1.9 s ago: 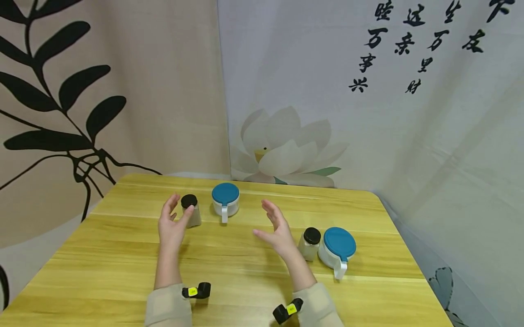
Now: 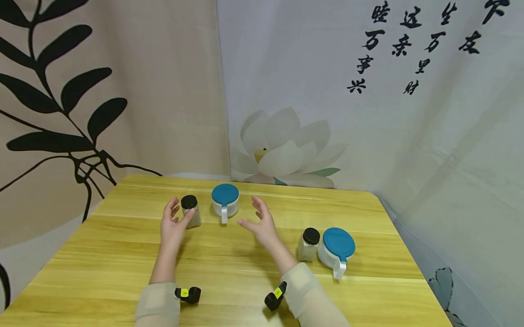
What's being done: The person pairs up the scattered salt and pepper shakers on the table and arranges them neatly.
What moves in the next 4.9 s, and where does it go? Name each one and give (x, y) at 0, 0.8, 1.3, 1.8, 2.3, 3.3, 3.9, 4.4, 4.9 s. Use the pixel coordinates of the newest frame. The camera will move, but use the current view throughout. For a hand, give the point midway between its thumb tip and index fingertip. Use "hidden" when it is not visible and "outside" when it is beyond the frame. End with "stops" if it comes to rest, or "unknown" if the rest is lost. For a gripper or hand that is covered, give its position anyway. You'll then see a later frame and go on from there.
right hand: (241, 207) (236, 204) (235, 200) (231, 200) (229, 199) (225, 196) stops

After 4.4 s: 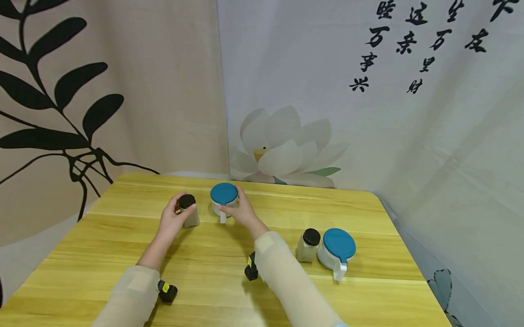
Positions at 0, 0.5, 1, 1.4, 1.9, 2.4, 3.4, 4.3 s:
white seasoning jar with blue lid and handle: (224, 200) (225, 200) (224, 200) (223, 204) (222, 204) (223, 204) (224, 210) (225, 212)
right hand: (223, 195) (224, 195) (223, 196) (222, 199) (223, 199) (222, 199) (220, 204) (221, 206)

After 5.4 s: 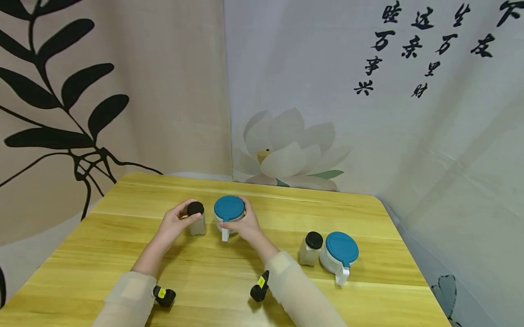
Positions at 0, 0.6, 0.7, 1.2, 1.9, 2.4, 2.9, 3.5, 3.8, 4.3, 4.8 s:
glass shaker with black cap: (196, 218) (198, 219) (199, 219) (200, 222) (203, 224) (205, 227) (207, 229) (208, 232) (210, 234) (210, 238) (212, 238)
white seasoning jar with blue lid and handle: (229, 214) (231, 216) (231, 217) (235, 221) (239, 224) (240, 228) (243, 232) (244, 237) (243, 240) (243, 244) (245, 246)
left hand: (195, 207) (197, 208) (197, 208) (199, 210) (202, 214) (204, 216) (205, 219) (207, 222) (208, 224) (209, 227) (210, 229)
right hand: (224, 208) (226, 210) (227, 210) (230, 214) (235, 219) (236, 222) (239, 226) (241, 232) (241, 235) (240, 239) (241, 241)

